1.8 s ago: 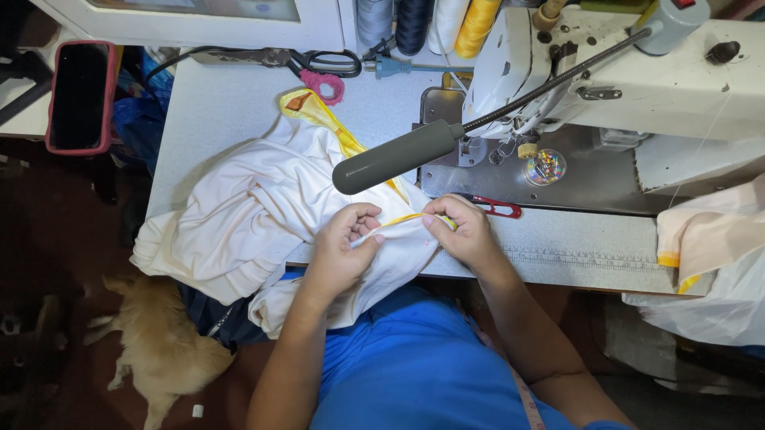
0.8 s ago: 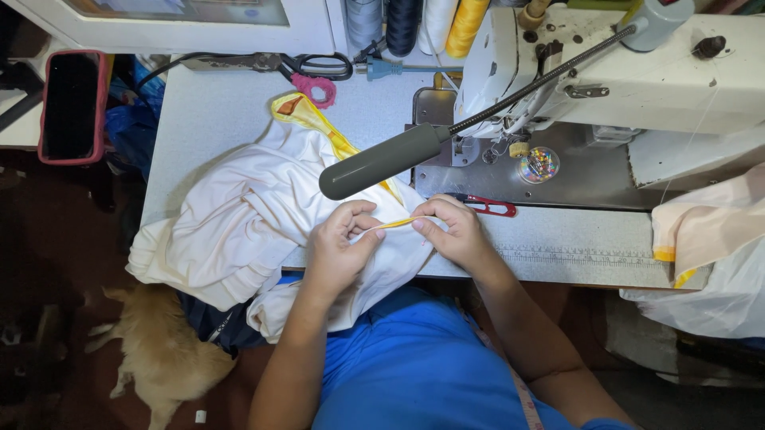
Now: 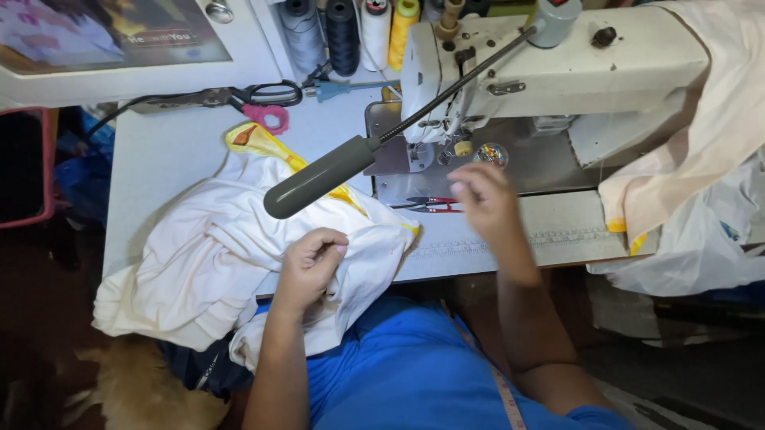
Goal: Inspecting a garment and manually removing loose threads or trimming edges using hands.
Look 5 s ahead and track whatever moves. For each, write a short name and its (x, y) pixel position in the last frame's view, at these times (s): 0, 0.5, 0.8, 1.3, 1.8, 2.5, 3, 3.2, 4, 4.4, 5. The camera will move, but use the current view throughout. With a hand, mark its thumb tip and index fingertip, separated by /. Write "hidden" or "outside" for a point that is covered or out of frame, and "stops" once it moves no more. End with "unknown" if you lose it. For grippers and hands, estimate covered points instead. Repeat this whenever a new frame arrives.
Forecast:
left hand: (343, 244)/(347, 239) (343, 243)/(344, 236) (343, 245)/(345, 242) (342, 244)/(347, 244) (345, 246)/(349, 245) (347, 245)/(351, 241) (352, 244)/(350, 219) (349, 244)/(348, 224) (345, 246)/(339, 220) stops
right hand: (459, 183)/(451, 180) (492, 163)/(502, 161) (494, 156)/(499, 157) (513, 167)/(511, 165) (379, 242)/(389, 242) (381, 238)/(391, 240) (379, 243)/(390, 244) (378, 242)/(390, 243) (379, 245)/(387, 249) (384, 234)/(389, 238) (375, 241)/(384, 245)

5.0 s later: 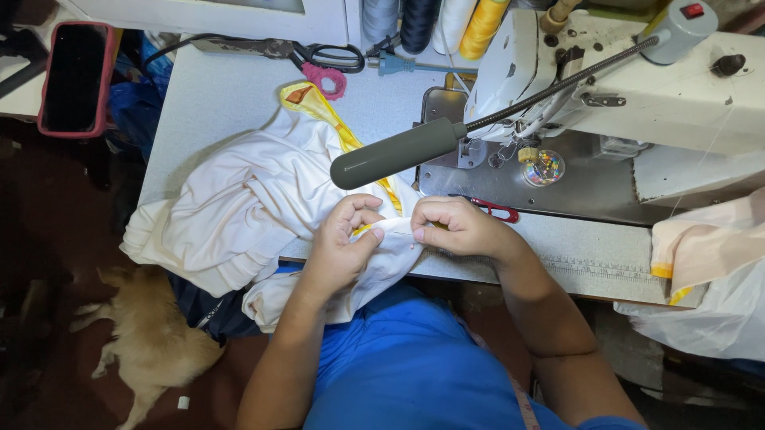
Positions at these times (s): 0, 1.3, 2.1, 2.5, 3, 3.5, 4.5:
left hand: (380, 233)/(379, 201) (383, 233)/(384, 207) (389, 235)/(386, 205) (377, 239)/(376, 207) (383, 235)/(387, 214) (382, 230)/(379, 208) (381, 244)/(378, 222)
right hand: (412, 233)/(420, 238) (403, 233)/(413, 236) (407, 230)/(416, 236) (405, 228)/(417, 234) (397, 231)/(410, 237) (404, 220)/(414, 229) (429, 247)/(430, 240)

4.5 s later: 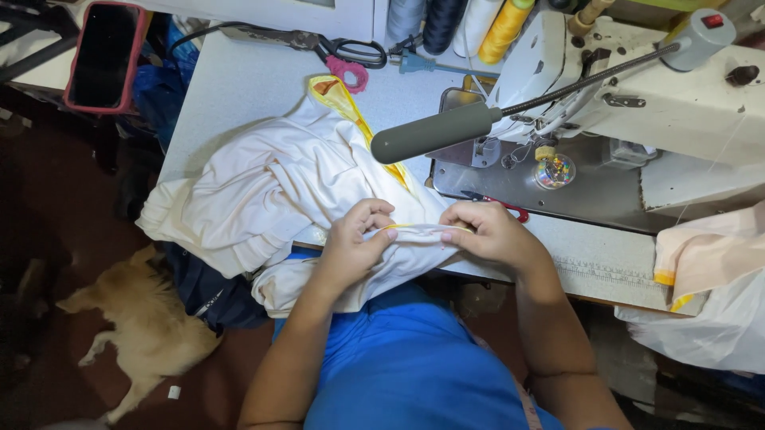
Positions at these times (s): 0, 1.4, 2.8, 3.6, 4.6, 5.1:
white garment with yellow trim: (301, 199) (304, 207) (315, 200) stops
left hand: (395, 232)/(393, 210) (369, 243)/(372, 238) (384, 236)/(370, 238) (399, 233)/(405, 231) (390, 237)/(395, 212) (388, 240)/(395, 217)
right hand: (442, 237)/(443, 231) (499, 218)/(493, 224) (452, 217)/(443, 211) (446, 225)/(444, 225) (426, 230)/(422, 229) (437, 223)/(432, 236)

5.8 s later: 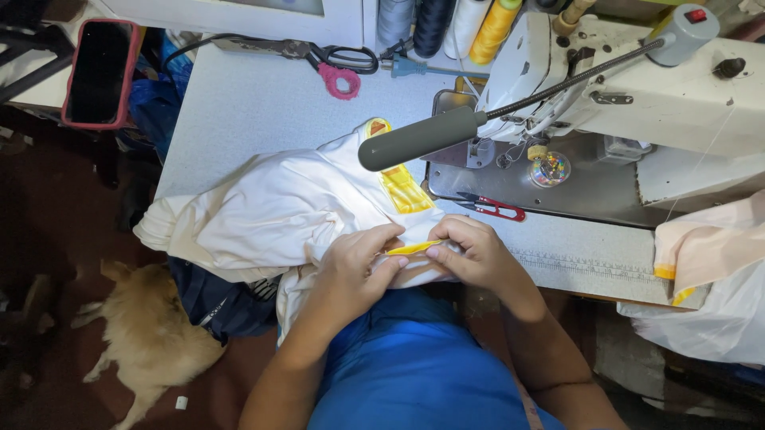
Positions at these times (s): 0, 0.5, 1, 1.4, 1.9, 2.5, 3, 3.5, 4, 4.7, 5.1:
left hand: (405, 259)/(404, 226) (393, 243)/(397, 222) (387, 236)/(392, 217) (392, 241)/(394, 218) (390, 232)/(391, 207) (378, 197)/(370, 175) (386, 207)/(379, 181) (390, 211)/(386, 187) (389, 206)/(384, 181) stops
right hand: (429, 245)/(430, 247) (456, 227)/(438, 212) (452, 234)/(447, 209) (420, 237)/(414, 225) (425, 228)/(424, 232) (418, 192)/(412, 176) (423, 196)/(431, 195) (418, 197)/(414, 195) (420, 199)/(424, 198) (419, 195)/(423, 190) (472, 197)/(466, 186)

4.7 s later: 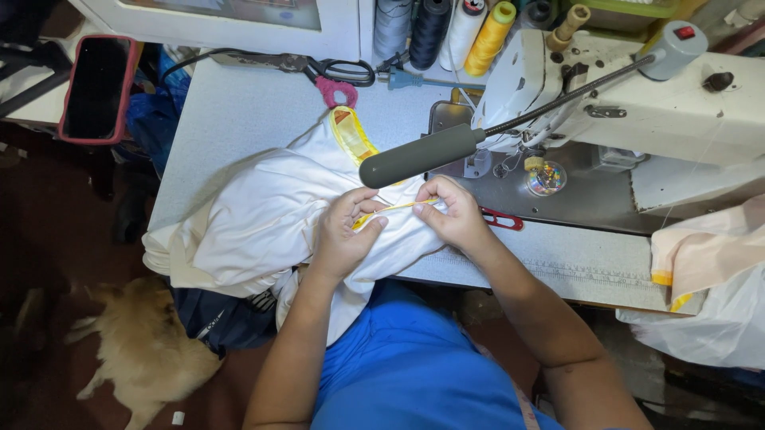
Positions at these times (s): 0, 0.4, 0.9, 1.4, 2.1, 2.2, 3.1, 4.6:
right hand: (413, 204)/(417, 199) (465, 206)/(459, 195) (552, 181)/(556, 180) (557, 179)/(562, 179) (417, 212)/(428, 223) (411, 202)/(422, 213) (409, 208)/(419, 216) (406, 201)/(407, 209)

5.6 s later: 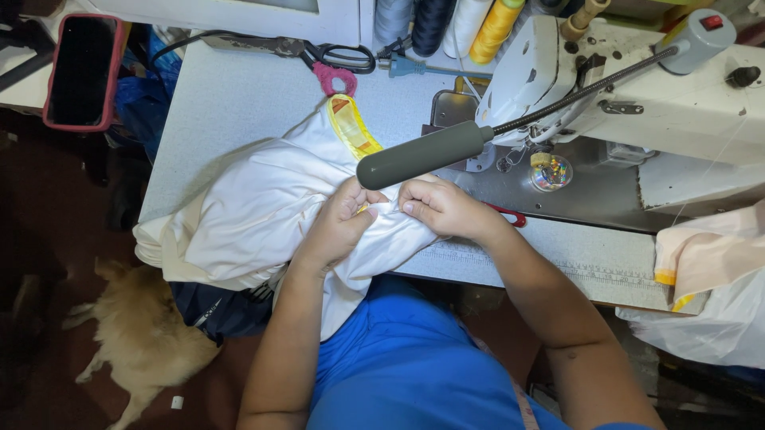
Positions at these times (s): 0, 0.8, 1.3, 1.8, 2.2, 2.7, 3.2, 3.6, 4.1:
white garment with yellow trim: (296, 208) (297, 208) (297, 208) (296, 208) (295, 212) (298, 221) (299, 223) (297, 224) (292, 234)
left hand: (373, 211)/(380, 191) (375, 210)/(373, 182) (373, 209)/(371, 183) (377, 213)/(375, 177) (361, 202)/(365, 174) (331, 281)/(317, 258) (311, 322)/(301, 299) (367, 346)/(363, 332) (376, 286)/(373, 268)
right hand: (400, 204)/(402, 208) (398, 205)/(402, 211) (401, 199)/(400, 206) (399, 200)/(398, 205) (396, 206)/(390, 185) (415, 203)/(414, 205) (411, 216)/(410, 209) (405, 218)/(395, 215) (410, 229)/(403, 233)

